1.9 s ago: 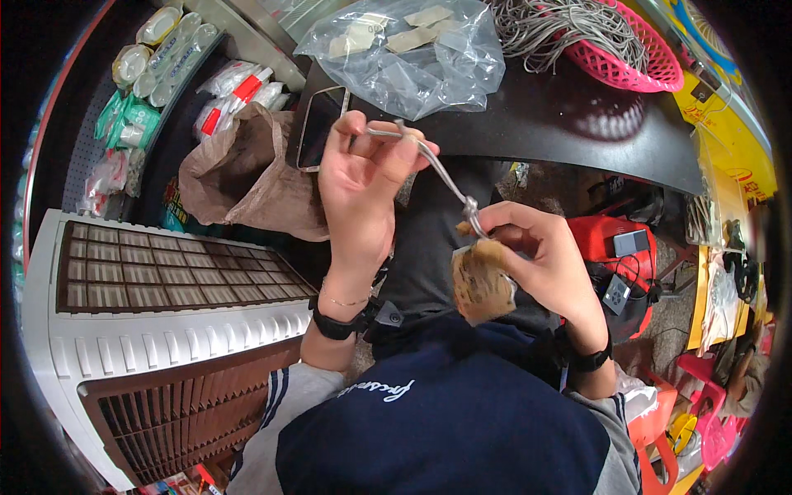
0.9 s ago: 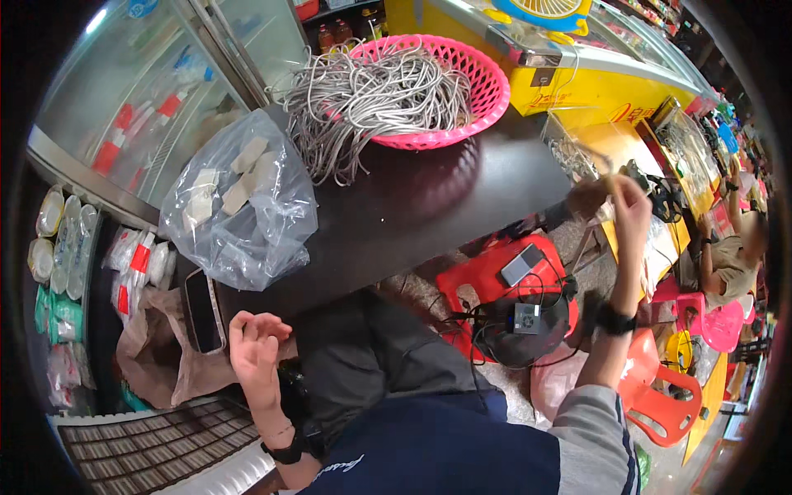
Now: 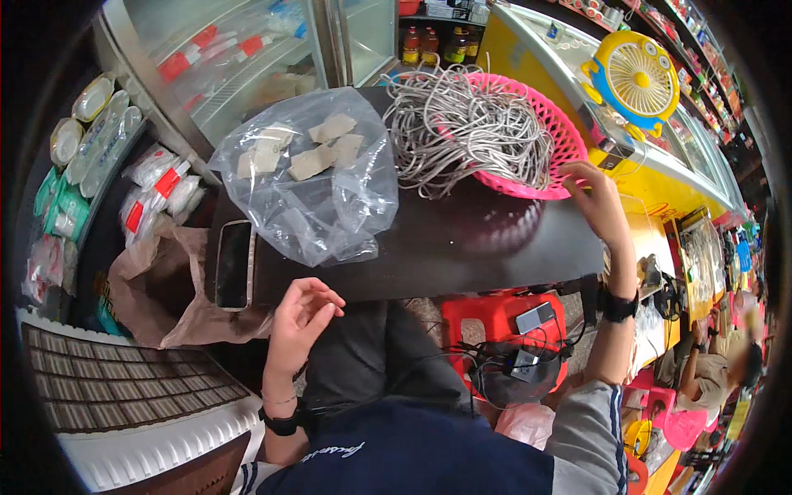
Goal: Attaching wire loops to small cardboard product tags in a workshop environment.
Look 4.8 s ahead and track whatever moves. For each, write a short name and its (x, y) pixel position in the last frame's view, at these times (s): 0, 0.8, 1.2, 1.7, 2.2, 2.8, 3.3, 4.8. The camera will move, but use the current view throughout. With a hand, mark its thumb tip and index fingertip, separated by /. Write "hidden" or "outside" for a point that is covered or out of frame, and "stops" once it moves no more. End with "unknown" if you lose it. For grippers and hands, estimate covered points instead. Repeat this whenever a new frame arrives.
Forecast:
brown printed cardboard tag: hidden hidden hidden (543, 166) (528, 242) (425, 271) (431, 258) (411, 265)
pale grey cardboard tag: (313, 161) (313, 161) (313, 161) (313, 161) (318, 164) (337, 208) hidden (382, 265)
left hand: (333, 308)/(327, 289) (335, 293)/(333, 275) (340, 289)/(339, 273) (316, 178)/(300, 148) (317, 179)/(303, 153) (359, 205)/(342, 161) (345, 232)/(333, 200) (412, 311)/(406, 235)
right hand: (568, 181)/(565, 171) (549, 183)/(549, 157) (571, 165)/(577, 155) (580, 169)/(578, 167) (558, 247)/(562, 237) (442, 254)/(432, 237) (449, 255)/(438, 232) (432, 295)/(430, 234)

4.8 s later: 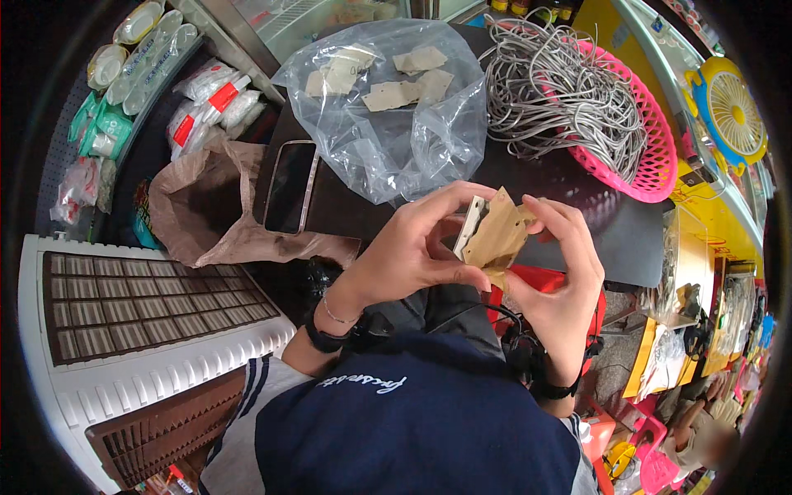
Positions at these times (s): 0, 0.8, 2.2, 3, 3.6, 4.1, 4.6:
brown printed cardboard tag: (497, 233) (484, 264) (485, 238) (486, 238) (476, 212) (464, 207) (442, 211)
left hand: (487, 283)/(499, 199) (472, 301)/(502, 211) unknown
right hand: (509, 269)/(528, 206) (526, 275)/(516, 244) (496, 291)/(492, 227) (496, 289)/(486, 228) (481, 261)/(492, 203) (623, 122)/(627, 114) (759, 248)/(757, 212)

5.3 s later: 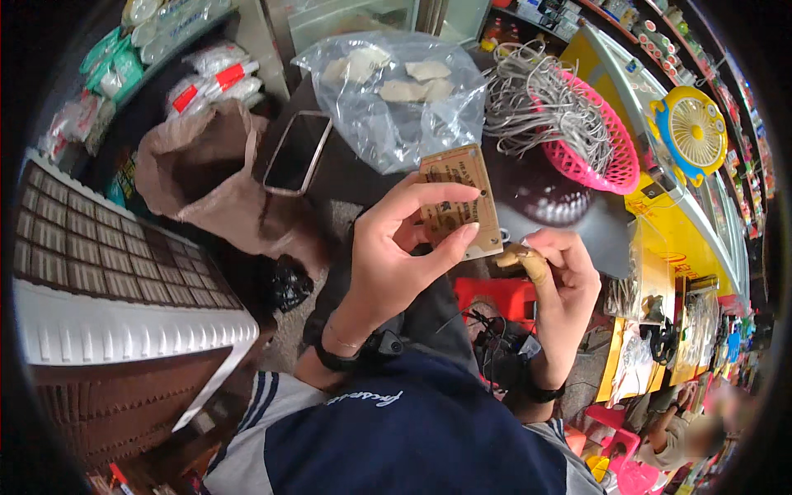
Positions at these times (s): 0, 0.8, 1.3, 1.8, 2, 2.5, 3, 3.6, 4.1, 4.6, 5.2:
brown printed cardboard tag: (459, 203) (468, 247) (466, 244) (460, 231) (459, 222) (469, 232) (471, 234) (464, 225) (465, 222) (474, 229) (425, 193)
grey cord: (510, 241) hidden hidden (498, 260) (494, 251) hidden hidden hidden (501, 244) (461, 185) (462, 264)
left hand: (471, 231)/(473, 191) (480, 278)/(481, 238) (480, 276)/(480, 235) (478, 265)/(469, 227) (481, 258)/(470, 226) (485, 267)/(473, 224) (487, 272)/(478, 225) (482, 264)/(470, 224) (475, 256)/(472, 227) (475, 258)/(484, 233) (442, 225)/(445, 201)
right hand: (526, 254)/(526, 238) (499, 286)/(497, 277) (496, 280)/(494, 268) (502, 267)/(512, 256) (491, 275)/(497, 260) (502, 268)/(506, 257) (505, 268)/(501, 260) (498, 276)/(505, 251) (494, 274)/(497, 253) (489, 263)/(497, 244) (509, 352)/(505, 348)

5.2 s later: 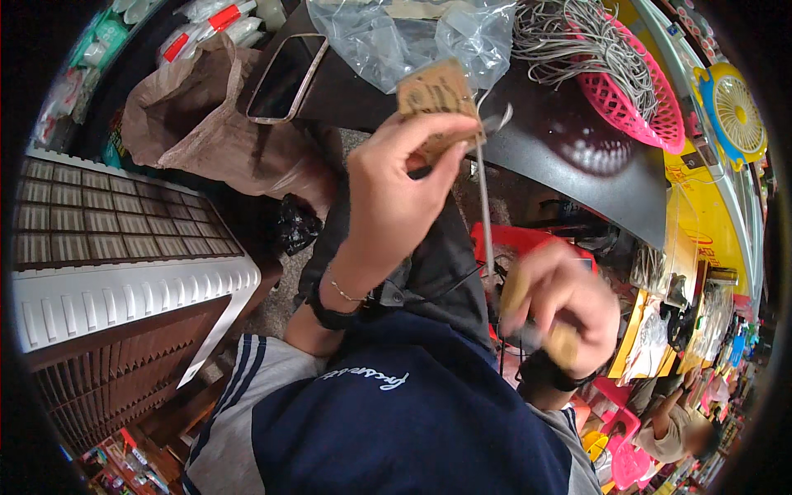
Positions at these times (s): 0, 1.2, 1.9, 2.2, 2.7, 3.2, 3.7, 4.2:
brown printed cardboard tag: (438, 109) (465, 128) (278, 69) (269, 75) (242, 81) (239, 83) (455, 123) (488, 166)
grey cord: (485, 204) (478, 217) (410, 157) (402, 166) (387, 176) (389, 176) (489, 217) (515, 210)
left hand: (460, 152)/(465, 120) (463, 181)/(487, 162) (325, 88)/(313, 72) (304, 83)/(288, 73) (255, 87)/(254, 77) (257, 88)/(250, 76) (491, 192)/(482, 153) (492, 215)/(504, 189)
right hand: (540, 335)/(535, 329) (465, 249)/(495, 202) (504, 244)/(488, 280) (503, 250)/(480, 289) (512, 259)/(494, 298) (517, 272)/(503, 291) (495, 224)/(509, 200) (534, 219)/(542, 203)

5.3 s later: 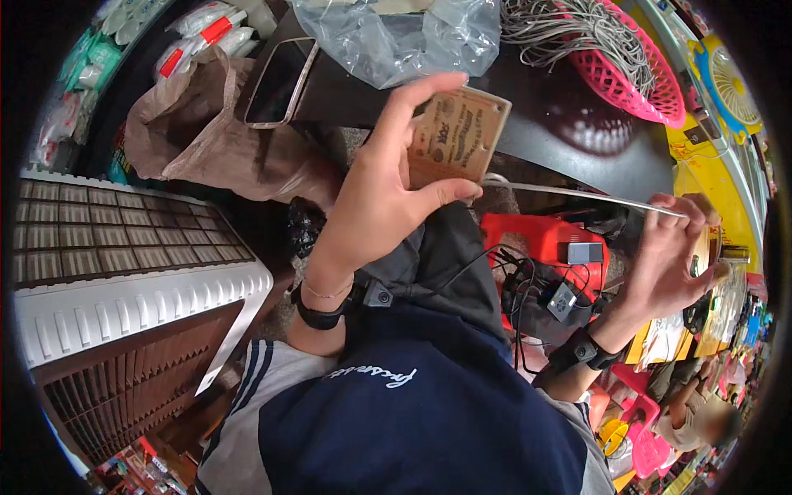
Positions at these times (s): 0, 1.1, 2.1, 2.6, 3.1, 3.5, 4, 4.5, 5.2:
brown printed cardboard tag: (455, 137) (503, 200) (502, 202) (503, 205) (506, 202) (505, 192) (502, 187) (503, 184) (508, 185)
pale grey cardboard tag: hidden (544, 154) (546, 157) (546, 158) (558, 168) (556, 163) (549, 158) (544, 151) (540, 142)
grey cord: (575, 193) (543, 255) (548, 259) (547, 258) (553, 264) (556, 259) (553, 254) (547, 248) (539, 222)
left hand: (478, 193)/(457, 84) (510, 248)/(494, 140) (509, 260)/(484, 146) (510, 263)/(492, 155) (515, 263)/(481, 120) (517, 251)/(449, 94) (515, 250)/(455, 103) (518, 246)/(450, 96) (515, 232)/(482, 119)
right hand: (726, 272)/(716, 243) (557, 217)/(561, 194) (554, 203)/(527, 185) (544, 208)/(527, 191) (551, 216)/(525, 189) (560, 222)/(568, 197) (550, 219)/(578, 191) (538, 209)/(544, 194) (545, 212)/(554, 185)

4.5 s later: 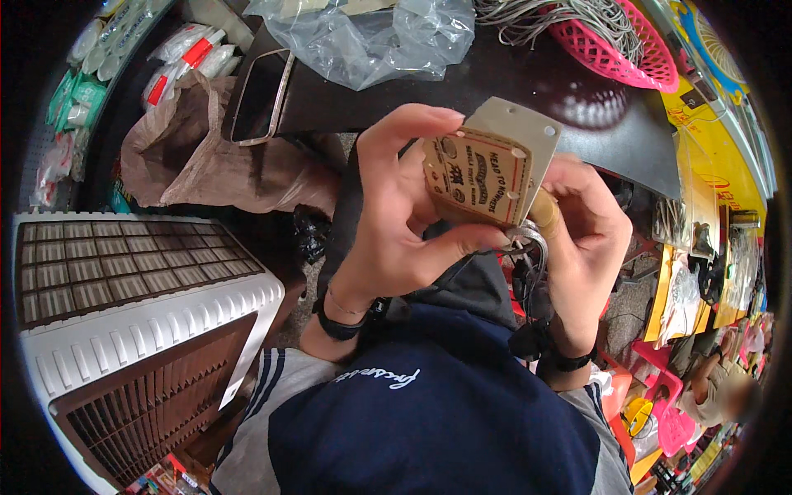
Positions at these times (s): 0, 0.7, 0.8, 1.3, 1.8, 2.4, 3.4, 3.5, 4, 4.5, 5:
brown printed cardboard tag: (476, 176) (485, 175) (489, 181) (476, 161) (452, 140) (419, 123) (472, 153) (473, 153) (487, 159) (488, 163) (508, 176)
pale grey cardboard tag: (517, 134) (513, 125) (511, 126) (505, 126) hidden hidden (467, 106) (468, 106) (478, 113) (477, 117) (486, 126)
grey cord: (535, 238) (524, 211) (537, 202) (592, 164) (525, 109) (553, 172) (516, 160) (516, 159) (538, 171) (537, 187) (547, 131)
left hand: (504, 238)/(407, 92) (503, 222)/(442, 110) (501, 218)/(447, 117) (482, 203)/(474, 117) (471, 194)/(424, 81) (449, 163)/(394, 71) (489, 192)/(464, 119) (490, 192)/(465, 120) (500, 199)/(477, 125) (501, 200)/(479, 128) (509, 202)/(505, 147)
right hand: (524, 196)/(528, 179) (532, 198)/(537, 169) (533, 200)/(537, 174) (713, 176)/(692, 135) (585, 161)/(598, 132) (727, 256)/(720, 216) (539, 185)/(527, 152) (538, 184)/(528, 151) (538, 186)/(539, 156) (529, 185)/(535, 172) (531, 189)/(536, 172)

